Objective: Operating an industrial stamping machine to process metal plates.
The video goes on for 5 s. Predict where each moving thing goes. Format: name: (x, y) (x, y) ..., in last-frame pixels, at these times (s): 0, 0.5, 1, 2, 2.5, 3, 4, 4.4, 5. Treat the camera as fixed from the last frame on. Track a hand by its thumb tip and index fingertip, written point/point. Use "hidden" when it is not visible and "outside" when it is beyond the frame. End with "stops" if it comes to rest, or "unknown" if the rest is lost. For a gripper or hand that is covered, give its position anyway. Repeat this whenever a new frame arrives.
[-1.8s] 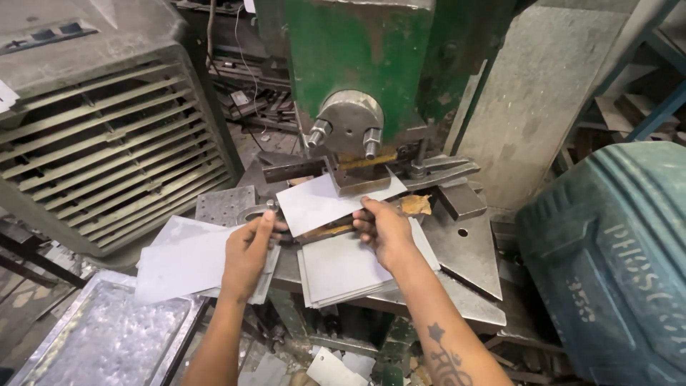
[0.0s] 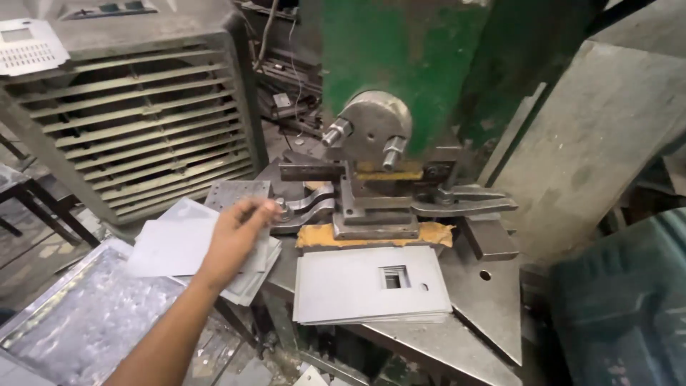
grey metal plate: (191, 248) (204, 223) (337, 221) (346, 194) (348, 196) (347, 194) (359, 270) (333, 299) (333, 299)
grey metal plate: hidden hidden (194, 235) (194, 235) (194, 235) (194, 235) (175, 218) (337, 221) (337, 193)
left hand: (268, 209)/(276, 210) (128, 238)/(136, 239) (269, 225)/(280, 224) (303, 208)/(285, 200) (299, 205)/(288, 201) (299, 198)/(291, 202) (86, 199)/(92, 208) (269, 218)/(279, 218) (301, 214)/(297, 198)

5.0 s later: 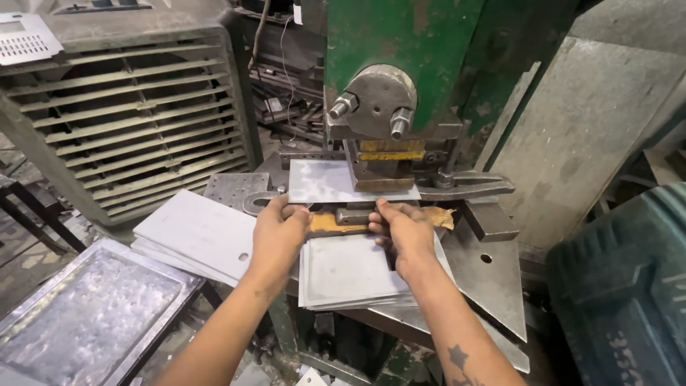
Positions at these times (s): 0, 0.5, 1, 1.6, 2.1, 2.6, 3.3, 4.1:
grey metal plate: (348, 181) (353, 178) (357, 178) (376, 233) (367, 257) (370, 266) stops
grey metal plate: (202, 233) (202, 233) (202, 233) (202, 233) (160, 237) (199, 229) (346, 222) (345, 177)
left hand: (305, 211)/(300, 196) (304, 211)/(294, 194) (305, 208)/(294, 194) (202, 202)/(170, 191) (104, 239)/(100, 240) (131, 198)/(89, 171) (275, 239)/(275, 224) (298, 206)/(293, 193)
right hand: (381, 200)/(379, 208) (383, 198)/(382, 208) (385, 198)/(383, 209) (410, 260)/(405, 261) (402, 286)/(395, 304) (380, 300)/(373, 315) (373, 252)/(362, 248) (375, 198)/(377, 210)

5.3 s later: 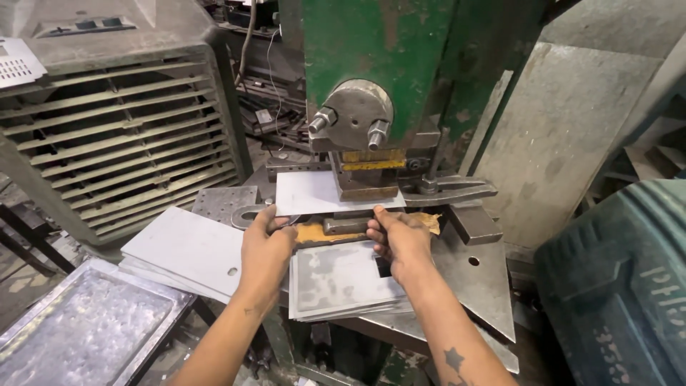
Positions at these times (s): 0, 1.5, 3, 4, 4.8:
grey metal plate: (337, 192) (361, 233) (357, 278) stops
grey metal plate: (188, 248) (188, 248) (230, 222) (336, 195) (339, 195)
left hand: (292, 231)/(278, 206) (208, 210)/(179, 212) (156, 236)/(163, 233) (307, 229)/(291, 213) (308, 240)/(276, 209)
right hand: (378, 208)/(379, 217) (396, 246)/(389, 247) (366, 300)/(358, 321) (373, 207)/(375, 218) (379, 209)/(380, 219)

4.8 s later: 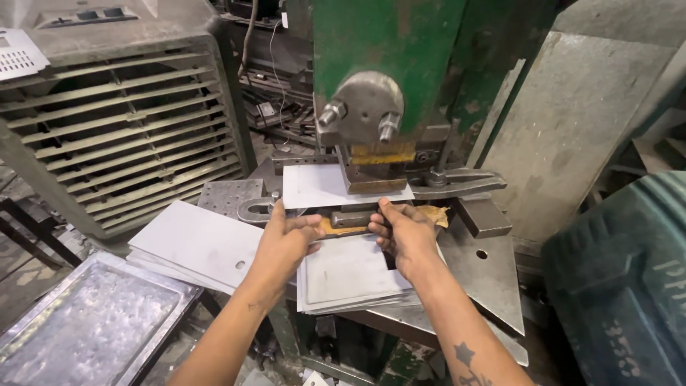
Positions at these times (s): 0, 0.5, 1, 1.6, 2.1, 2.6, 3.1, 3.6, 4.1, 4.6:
grey metal plate: (344, 186) (347, 186) (371, 238) (366, 262) (359, 265) stops
grey metal plate: (198, 242) (198, 242) (198, 242) (182, 243) (182, 243) (186, 237) (179, 240) (153, 233) (337, 199) (332, 184)
stack of grey metal plates: (198, 253) (198, 253) (198, 253) (194, 250) (192, 250) (190, 245) (180, 251) stops
left hand: (313, 231)/(281, 200) (312, 235)/(275, 200) (174, 226)/(119, 236) (144, 245)/(152, 259) (149, 242)/(145, 253) (201, 237)/(181, 269) (123, 247)/(117, 245) (76, 242)/(91, 244) (270, 209)/(283, 213) (290, 217)/(276, 202)
right hand: (384, 200)/(384, 210) (385, 200)/(384, 211) (402, 253)/(400, 255) (392, 292)/(386, 308) (382, 312)/(374, 328) (375, 331)/(368, 346) (380, 347)/(373, 358) (381, 336)/(375, 350) (376, 210)/(370, 214) (369, 196)/(370, 208)

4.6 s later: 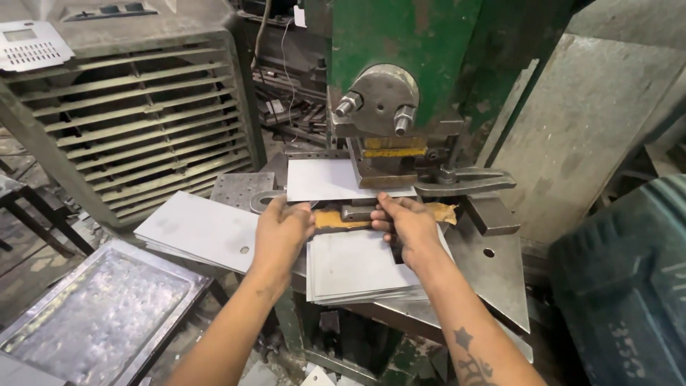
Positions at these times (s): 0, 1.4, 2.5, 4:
grey metal plate: (349, 179) (358, 178) (365, 195) (377, 259)
grey metal plate: (202, 229) (202, 229) (202, 229) (165, 237)
left hand: (304, 212)/(290, 197) (318, 215)/(292, 198) (277, 205)/(269, 210) (82, 248)/(88, 255)
right hand: (382, 195)/(382, 206) (393, 195)/(396, 207) (400, 199)/(395, 202) (405, 301)/(399, 321)

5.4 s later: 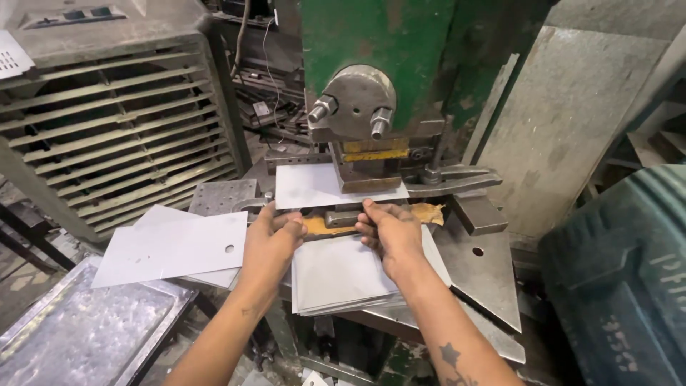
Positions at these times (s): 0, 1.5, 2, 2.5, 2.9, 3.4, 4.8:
grey metal plate: (338, 186) (374, 263) (357, 274) (357, 274) (357, 274) (357, 274) hidden
grey metal plate: (171, 249) (146, 253) (335, 219) (338, 185) (340, 185) (341, 183) (361, 271)
grey metal plate: hidden (179, 243) (179, 243) (179, 243) (179, 243) (179, 243) (338, 189)
left hand: (296, 222)/(278, 202) (57, 278)/(74, 281) (262, 235)/(272, 234) (290, 218)/(279, 204) (272, 212)/(263, 202) (135, 251)/(116, 273) (268, 211)/(279, 212)
right hand: (367, 201)/(370, 210) (406, 289)/(401, 295) (367, 251)/(361, 252) (367, 201)/(366, 207) (368, 201)/(367, 212) (368, 200)/(370, 210) (366, 204)/(365, 207)

